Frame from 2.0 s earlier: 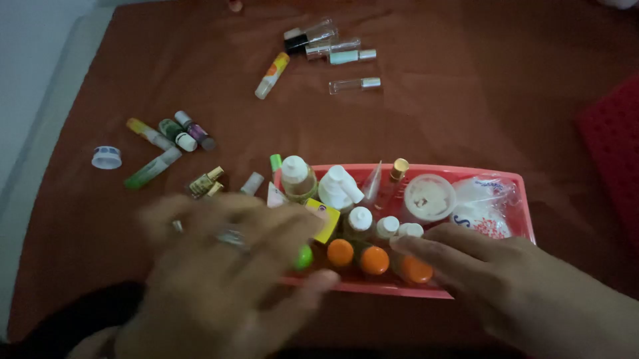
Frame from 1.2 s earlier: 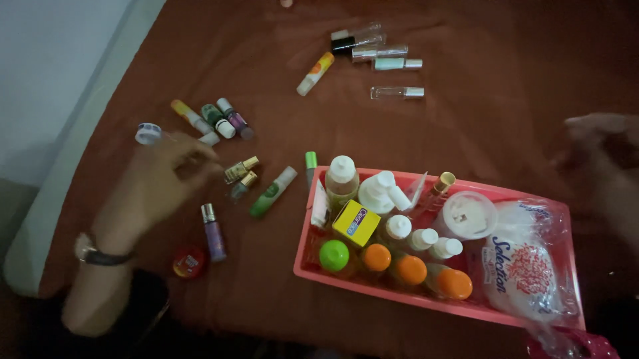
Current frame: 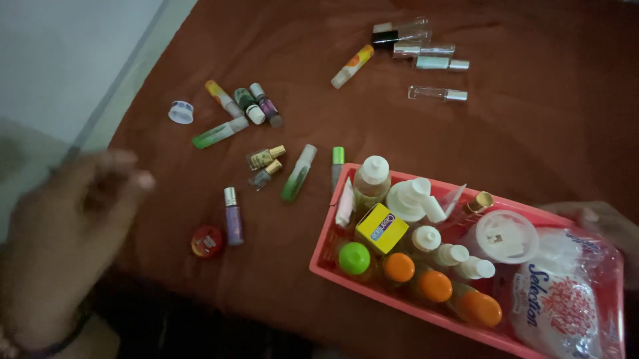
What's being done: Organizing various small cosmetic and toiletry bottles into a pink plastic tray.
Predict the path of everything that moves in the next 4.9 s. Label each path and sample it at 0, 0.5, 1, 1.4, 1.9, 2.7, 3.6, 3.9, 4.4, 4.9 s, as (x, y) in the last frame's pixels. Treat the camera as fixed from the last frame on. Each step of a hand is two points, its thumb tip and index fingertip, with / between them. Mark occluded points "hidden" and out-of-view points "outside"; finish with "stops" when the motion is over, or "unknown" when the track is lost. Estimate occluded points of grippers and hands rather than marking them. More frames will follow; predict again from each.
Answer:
purple roll-on bottle with silver cap: (233, 216) (252, 196) (430, 230) (521, 245) (513, 238) (489, 194) hidden hidden hidden hidden
slim glass bottle with gold cap: (473, 208) (473, 208) (473, 208) (473, 208) (473, 208) (473, 208) (520, 188) (493, 208) (502, 224) (538, 227)
round clear jar with white contents: (506, 236) (506, 236) (506, 236) (506, 236) (506, 236) (506, 236) (543, 243) (559, 255) (579, 248) outside
left hand: (158, 181)/(139, 159) (248, 207)/(236, 175) (295, 229)/(286, 174) (529, 270)/(565, 221) (508, 255)/(531, 228) (583, 150)/(593, 159) (572, 221)/(601, 176) (527, 222)/(579, 179) (532, 232)/(579, 201) outside
right hand: (580, 208)/(527, 227) (580, 209)/(527, 222) (574, 217)/(519, 224) (578, 219)/(520, 226) (579, 219)/(520, 224) (602, 222)/(542, 218) (533, 283)/(502, 240) (545, 299)/(509, 247) (541, 285)/(493, 244) (603, 273)/(586, 225)

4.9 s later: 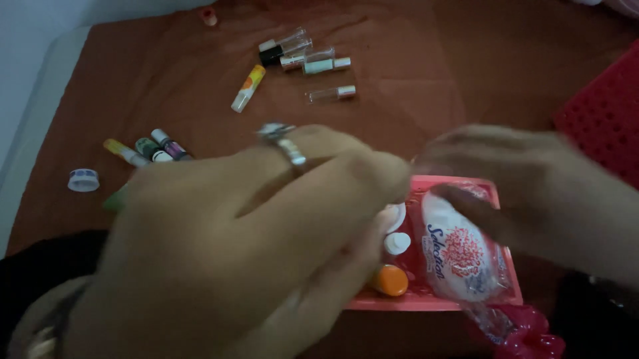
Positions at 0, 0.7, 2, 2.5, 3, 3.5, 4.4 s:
purple roll-on bottle with silver cap: hidden (412, 162) (434, 198) (430, 208) hidden hidden (409, 208)
slim glass bottle with gold cap: (371, 197) (422, 185) hidden (424, 175) stops
left hand: (366, 217)/(388, 168) (383, 211)/(428, 145) (456, 235)/(457, 179) (378, 261)/(389, 241) (379, 255)/(371, 251) (383, 238)/(369, 224) (247, 100)/(234, 90)
right hand: (436, 217)/(410, 182) (413, 210)/(402, 181) (446, 235)/(452, 142) (442, 235)/(429, 191) (426, 238)/(419, 220) (417, 238)/(413, 217) (480, 126)/(480, 130)

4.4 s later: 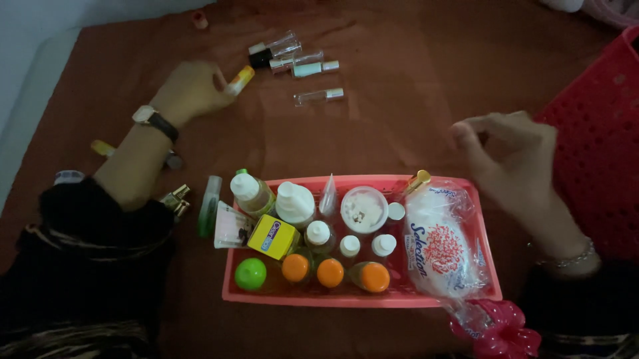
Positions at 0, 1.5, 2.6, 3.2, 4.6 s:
yellow-orange spray tube with frosted cap: (239, 82) hidden (422, 221) stops
clear bottle with black cap: (273, 55) (273, 55) (273, 55) (273, 55) (524, 129)
left hand: (234, 103)/(220, 94) (410, 253)/(422, 235) (327, 120)/(305, 108) (250, 49)/(241, 41) (520, 196)/(503, 108)
right hand: (465, 124)/(465, 128) (441, 195)/(423, 173) (425, 250)/(422, 202) (409, 243)/(428, 196) (489, 174)/(535, 67)

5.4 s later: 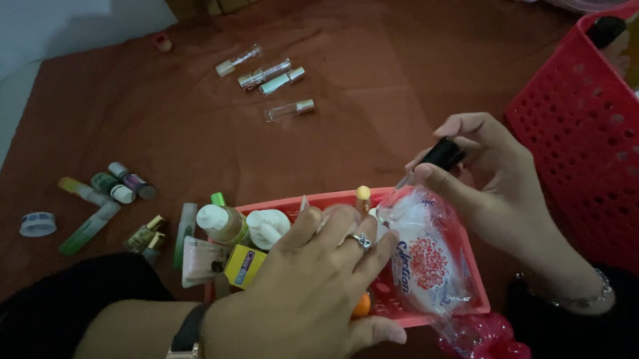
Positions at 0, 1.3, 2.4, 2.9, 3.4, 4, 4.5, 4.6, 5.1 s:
clear bottle with black cap: (431, 164) (370, 214) (378, 210) stops
clear perfume bottle with wide shiny silver cap: (265, 74) (265, 74) (271, 71) (331, 121) hidden hidden (395, 290) stops
left hand: (404, 343)/(385, 230) (406, 351)/(372, 235) (255, 87)/(252, 73) (284, 100)/(295, 84) (411, 302)/(395, 286) (390, 312)/(380, 303) (251, 58)/(234, 49) (232, 46)/(218, 40) (284, 97)/(282, 100)
right hand: (423, 171)/(438, 135) (396, 241)/(378, 215) (444, 194)/(438, 144) (426, 191)/(422, 146) (426, 196)/(420, 153) (424, 197)/(419, 156) (429, 205)/(420, 174) (426, 211)/(418, 187) (395, 316)/(382, 276)

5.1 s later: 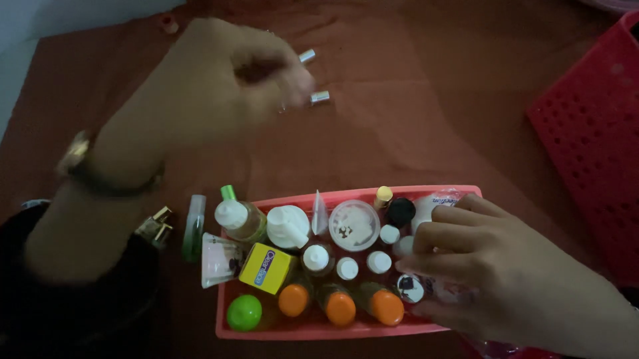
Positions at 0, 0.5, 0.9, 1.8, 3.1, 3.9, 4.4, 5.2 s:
clear perfume bottle with wide shiny silver cap: (409, 288) (520, 208) (474, 187) (427, 227) hidden hidden hidden (396, 234)
left hand: (302, 88)/(299, 92) (378, 268)/(372, 262) (386, 266)/(382, 256) (394, 266)/(381, 244) (411, 269)/(451, 185) (428, 248)/(460, 170) (432, 292)/(452, 247) unknown
right hand: (415, 316)/(400, 274) (547, 212)/(535, 169) (505, 177)/(496, 151) (433, 265)/(421, 209) (423, 267)/(419, 252) (433, 258)/(417, 230) (455, 224)/(443, 196) (432, 244)/(408, 214)

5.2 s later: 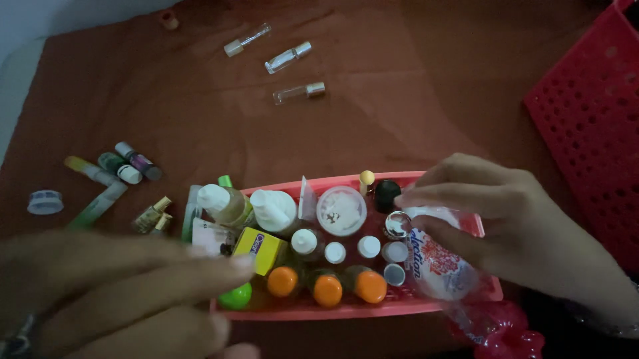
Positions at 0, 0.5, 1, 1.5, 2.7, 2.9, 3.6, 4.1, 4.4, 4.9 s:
right hand: (422, 234)/(399, 205) (419, 251)/(378, 218) (407, 262)/(370, 224) (409, 255)/(365, 235) (404, 254)/(367, 224) (410, 254)/(373, 224) (410, 276)/(383, 247) (409, 310)/(389, 274) (401, 302)/(375, 269) (396, 285)/(379, 264)

